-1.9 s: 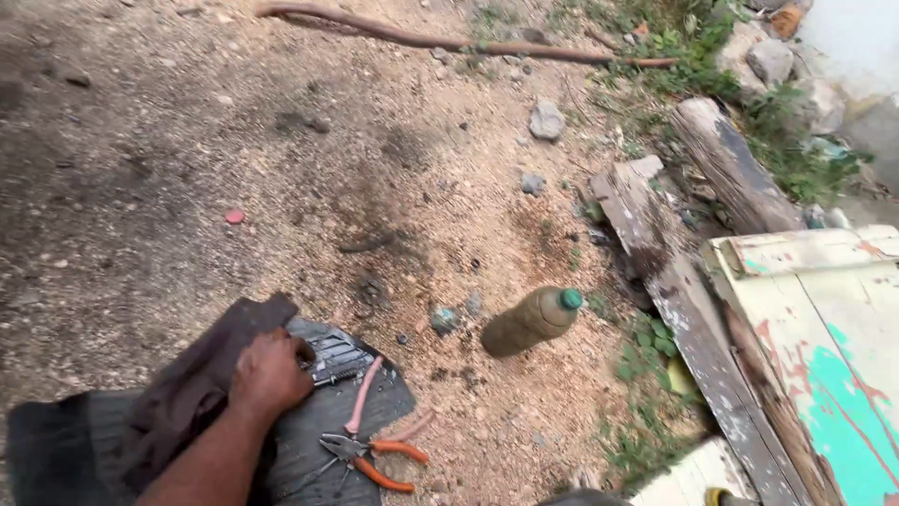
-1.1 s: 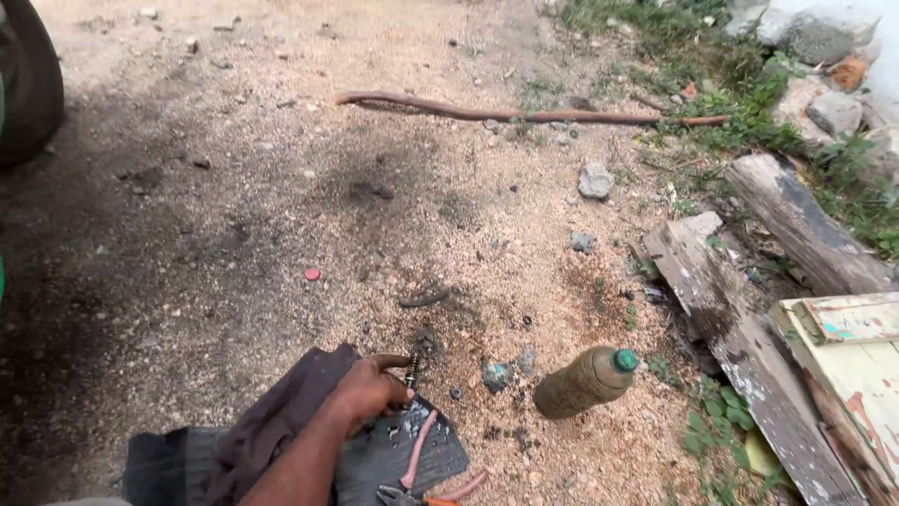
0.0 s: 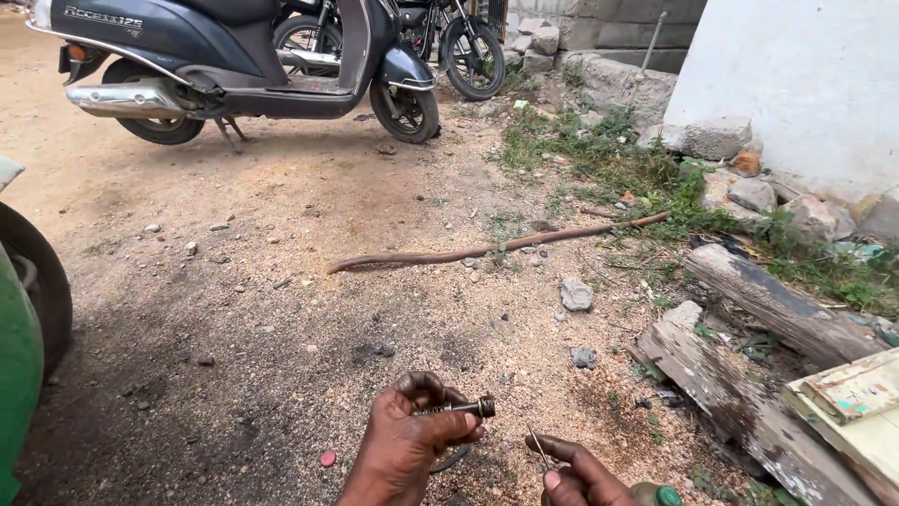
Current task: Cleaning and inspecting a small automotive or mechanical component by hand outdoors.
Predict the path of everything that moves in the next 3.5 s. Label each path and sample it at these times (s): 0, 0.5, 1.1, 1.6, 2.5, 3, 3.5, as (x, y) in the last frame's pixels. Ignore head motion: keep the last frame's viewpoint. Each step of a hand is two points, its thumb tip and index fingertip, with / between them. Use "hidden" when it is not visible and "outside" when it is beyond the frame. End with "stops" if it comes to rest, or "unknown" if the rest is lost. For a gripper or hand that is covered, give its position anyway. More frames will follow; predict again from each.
small metal piston with spring: (452, 410) (501, 452) (520, 433) (533, 446) (532, 461) (539, 485) (555, 473)
thin green-handled screwdriver: (545, 461) (537, 470) (550, 464) (550, 475) (549, 498) (556, 505) hidden
left hand: (469, 416)/(451, 392) (507, 439)/(515, 428) (516, 432)/(532, 429) (531, 457)/(547, 449) (537, 477)/(539, 448) (546, 498)/(531, 480) (560, 497)/(572, 488)
right hand: (549, 476)/(544, 449) (545, 474)/(529, 436) (563, 476)/(544, 440) outside/(554, 466) outside/(550, 493) outside (571, 495)/outside

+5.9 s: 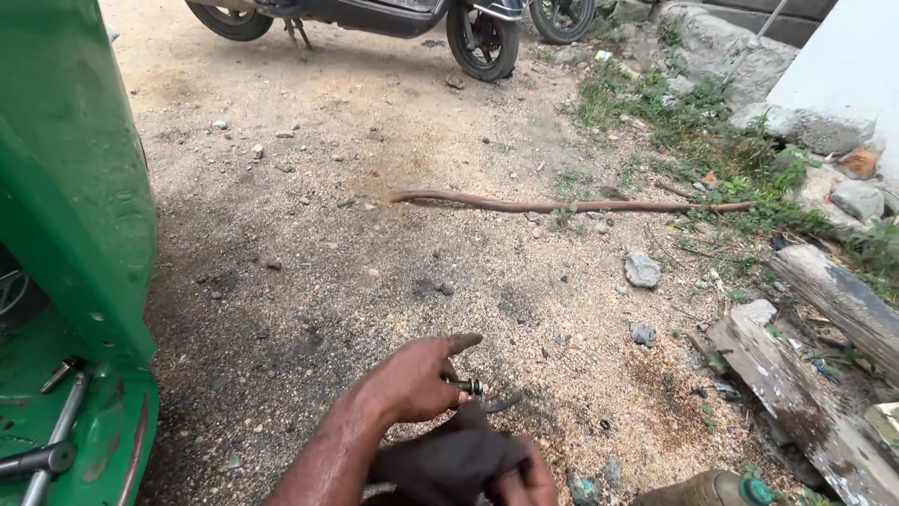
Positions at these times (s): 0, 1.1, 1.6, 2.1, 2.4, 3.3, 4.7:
small metal piston with spring: (464, 385) (489, 347) (501, 356) (529, 370) (561, 399) (574, 394) (563, 394)
dark cloth rag: (449, 461) (440, 444) hidden hidden hidden hidden hidden
dirty plastic bottle with green cap: (698, 493) (698, 493) (698, 493) (797, 422) outside (885, 423) outside
left hand: (450, 398)/(478, 336) (466, 344)/(519, 292) (466, 349)/(531, 294) (498, 366)/(544, 308) (550, 414)/(563, 390) (571, 376)/(588, 386) (588, 356)/(590, 375)
right hand: (519, 450)/(522, 420) (458, 435)/(453, 424) unknown

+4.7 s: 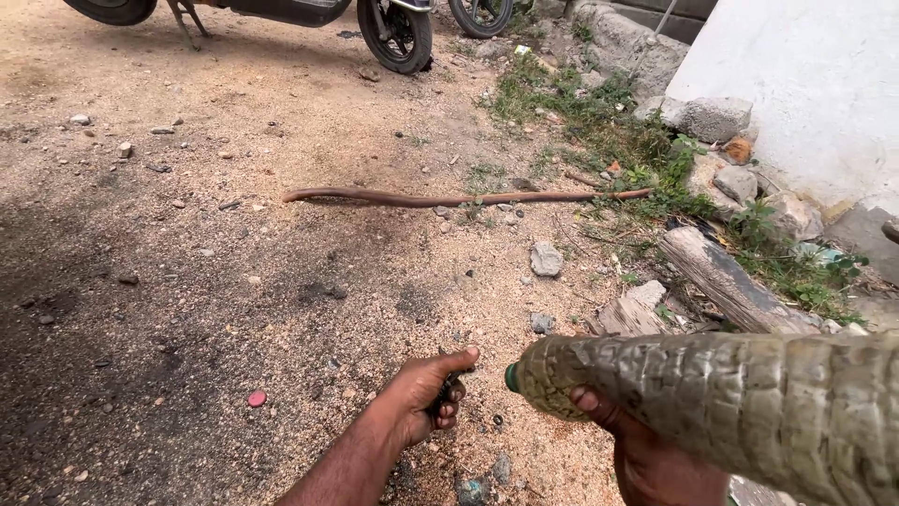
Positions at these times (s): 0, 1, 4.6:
small metal piston with spring: (441, 394) (454, 378) (469, 375)
dirty plastic bottle with green cap: (723, 398) (746, 405) hidden
left hand: (465, 352)/(470, 371) (453, 352)/(460, 351) (483, 381)/(493, 351)

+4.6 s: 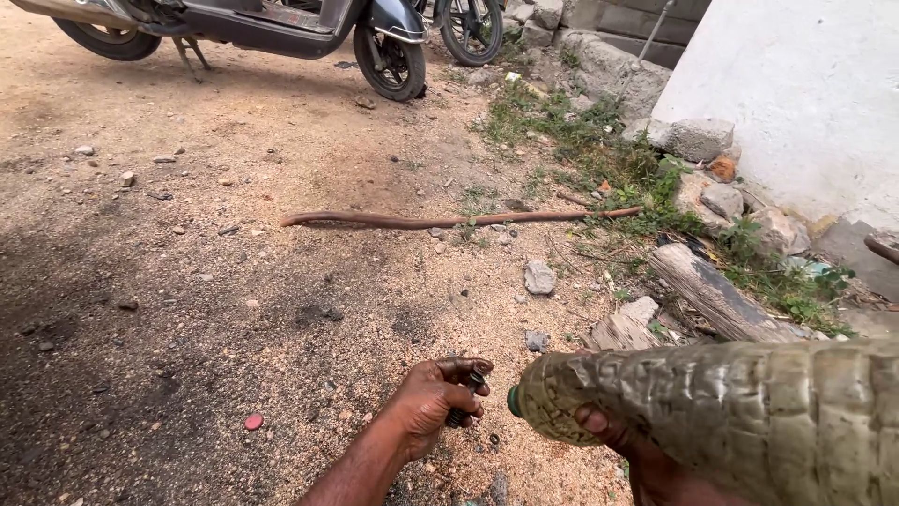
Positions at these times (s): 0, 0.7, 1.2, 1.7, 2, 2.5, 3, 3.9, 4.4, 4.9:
left hand: (479, 400)/(489, 371) (482, 415)/(492, 369) (484, 410)/(492, 371) (484, 413)/(492, 384) (482, 412)/(491, 385) (475, 371)/(479, 392) (471, 378)/(478, 393) (482, 383)/(480, 395) (496, 408)/(491, 404) (491, 413)/(489, 401)

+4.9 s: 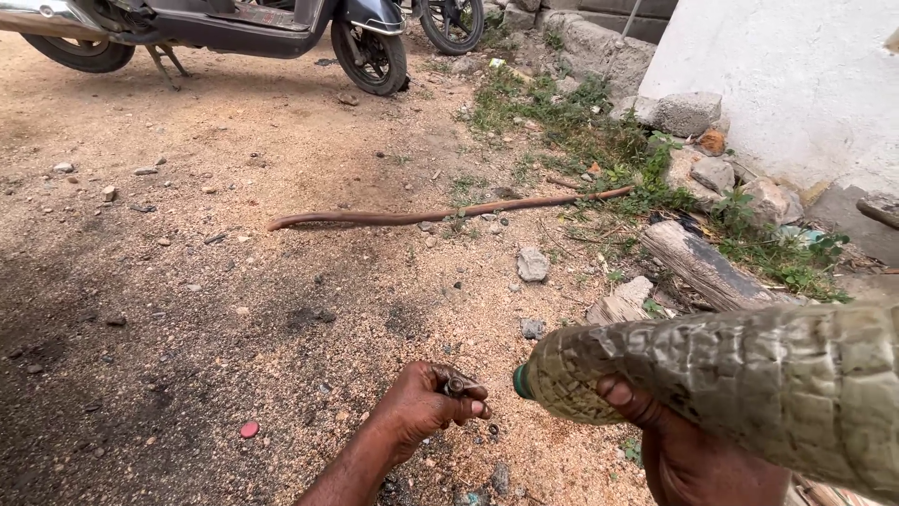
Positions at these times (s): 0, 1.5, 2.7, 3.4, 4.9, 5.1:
small metal piston with spring: (452, 387) (467, 370) (456, 383) (461, 371) (460, 365) (463, 373)
left hand: (481, 410)/(480, 398) (486, 375)/(487, 373) (469, 358)/(471, 381) (490, 372)/(483, 389) (482, 367)/(475, 377) (487, 378)/(480, 375)
right hand: (620, 390)/(642, 361) (637, 388)/(667, 363) (642, 391)/(662, 369) (647, 390)/(677, 374) (643, 385)/(674, 371) (645, 377)/(687, 361)

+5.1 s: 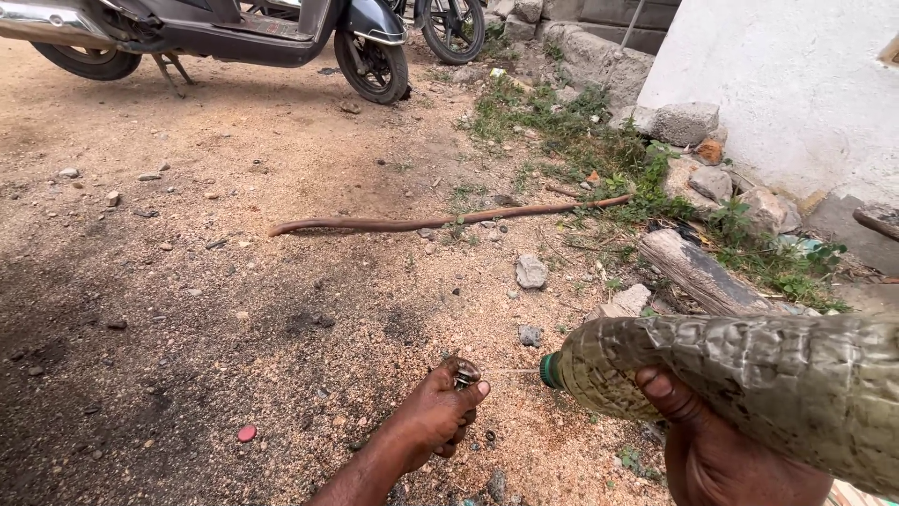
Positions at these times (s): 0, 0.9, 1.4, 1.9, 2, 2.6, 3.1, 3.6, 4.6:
small metal piston with spring: (464, 379) (452, 418) (462, 393) (458, 394) (464, 393) (456, 385) (463, 376) (464, 394) (454, 409)
left hand: (488, 385)/(480, 382) (461, 360)/(466, 414) (475, 397)/(477, 384) (467, 388)/(480, 363) (470, 388)/(481, 360) (464, 390)/(466, 363) (472, 381)/(475, 370) (464, 386)/(480, 360) (469, 384)/(481, 369)
right hand: (645, 385)/(687, 369) (630, 400)/(645, 370) (642, 401)/(645, 375) (645, 399)/(658, 373) (641, 399)/(654, 376) (637, 389)/(669, 375) (646, 390)/(683, 379) (647, 386)/(685, 375) (640, 393)/(678, 367)

